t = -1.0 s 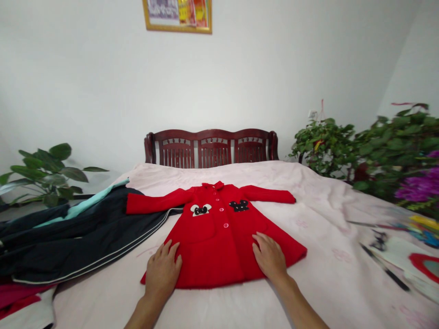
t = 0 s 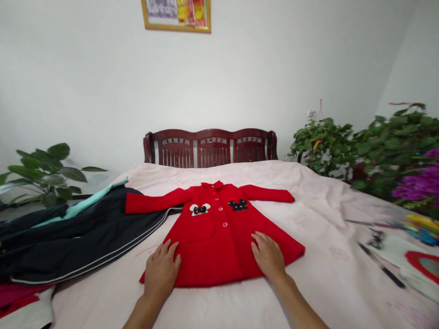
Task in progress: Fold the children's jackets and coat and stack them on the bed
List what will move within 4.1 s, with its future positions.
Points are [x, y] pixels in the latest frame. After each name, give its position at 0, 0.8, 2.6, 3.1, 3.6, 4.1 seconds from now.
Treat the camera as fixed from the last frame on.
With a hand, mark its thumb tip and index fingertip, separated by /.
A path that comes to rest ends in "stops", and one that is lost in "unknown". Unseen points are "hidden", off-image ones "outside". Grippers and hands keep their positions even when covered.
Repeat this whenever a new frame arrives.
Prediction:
right hand: [255, 242]/[252, 234] [255, 242]/[252, 234] [288, 241]/[289, 233] stops

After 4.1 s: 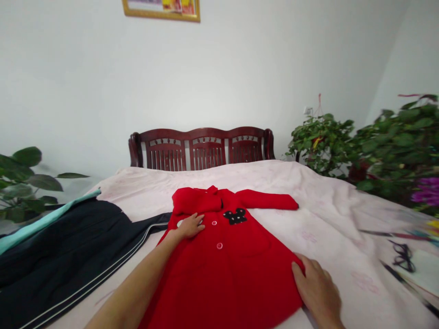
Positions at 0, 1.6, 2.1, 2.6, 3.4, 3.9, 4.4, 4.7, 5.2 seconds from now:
red children's coat: [221, 249] [159, 266] [152, 267] [153, 265] [183, 280] [179, 278] [186, 287] stops
left hand: [202, 223]/[202, 214] outside/[157, 305] unknown
right hand: [297, 261]/[296, 254] [258, 220]/[259, 221] [216, 205]/[216, 198] [221, 205]/[223, 206] [309, 266]/[302, 255] [260, 242]/[257, 233] [277, 256]/[267, 244] [269, 242]/[257, 226] [270, 256]/[262, 243]

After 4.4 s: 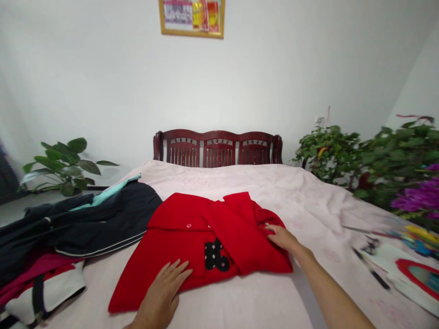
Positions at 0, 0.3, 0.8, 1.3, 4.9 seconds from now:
right hand: [269, 231]/[263, 224] [265, 223]/[256, 212] [264, 231]/[259, 224] [270, 249]/[267, 241] [278, 264]/[272, 251]

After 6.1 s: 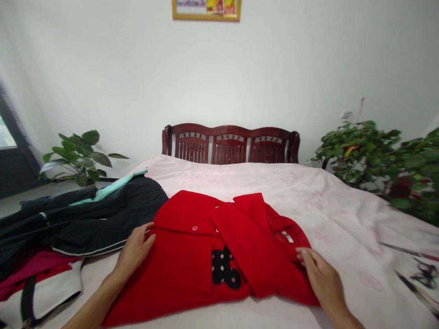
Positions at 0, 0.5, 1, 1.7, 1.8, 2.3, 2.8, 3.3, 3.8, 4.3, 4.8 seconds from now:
red children's coat: [211, 249] [213, 248] [221, 240] [227, 239] [228, 236] [230, 235] [230, 233] [223, 237] [223, 237] [225, 236] [227, 228]
left hand: [156, 233]/[157, 227] [170, 214]/[168, 219] unknown
right hand: [303, 248]/[295, 248] [273, 220]/[284, 222] [292, 209]/[296, 208] [254, 219]/[255, 215] [262, 214]/[263, 210] [340, 232]/[333, 210] [312, 201]/[309, 199] [250, 215]/[250, 205] [275, 218]/[275, 210] [296, 234]/[295, 236] [289, 210]/[287, 200]

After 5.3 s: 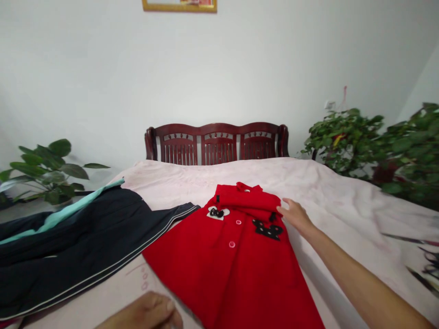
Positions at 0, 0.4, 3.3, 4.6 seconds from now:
red children's coat: [237, 249] [237, 252] [243, 238] [235, 238]
left hand: [179, 294]/[179, 323] [175, 239]/[169, 235] [215, 206]/[214, 204] [206, 270]/[220, 257]
right hand: [277, 206]/[280, 198] [294, 277]/[294, 258] [271, 217]/[271, 217] [251, 277]/[239, 258]

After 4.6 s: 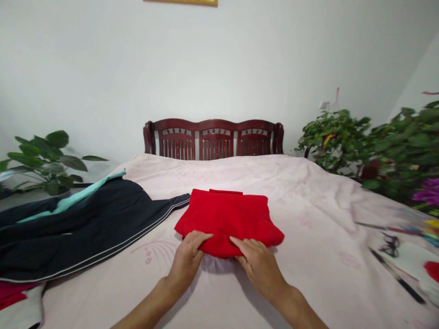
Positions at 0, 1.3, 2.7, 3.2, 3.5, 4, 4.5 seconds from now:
red children's coat: [228, 222] [228, 225] [278, 204] [316, 208] stops
left hand: [202, 247]/[214, 237] [193, 217]/[188, 216] [206, 257]/[206, 241] [209, 256]/[209, 241] [209, 255]/[209, 240] [211, 274]/[211, 252] [202, 277]/[204, 256]
right hand: [239, 252]/[230, 238] [243, 260]/[237, 265] [294, 200]/[291, 194] [321, 209]/[327, 211] unknown

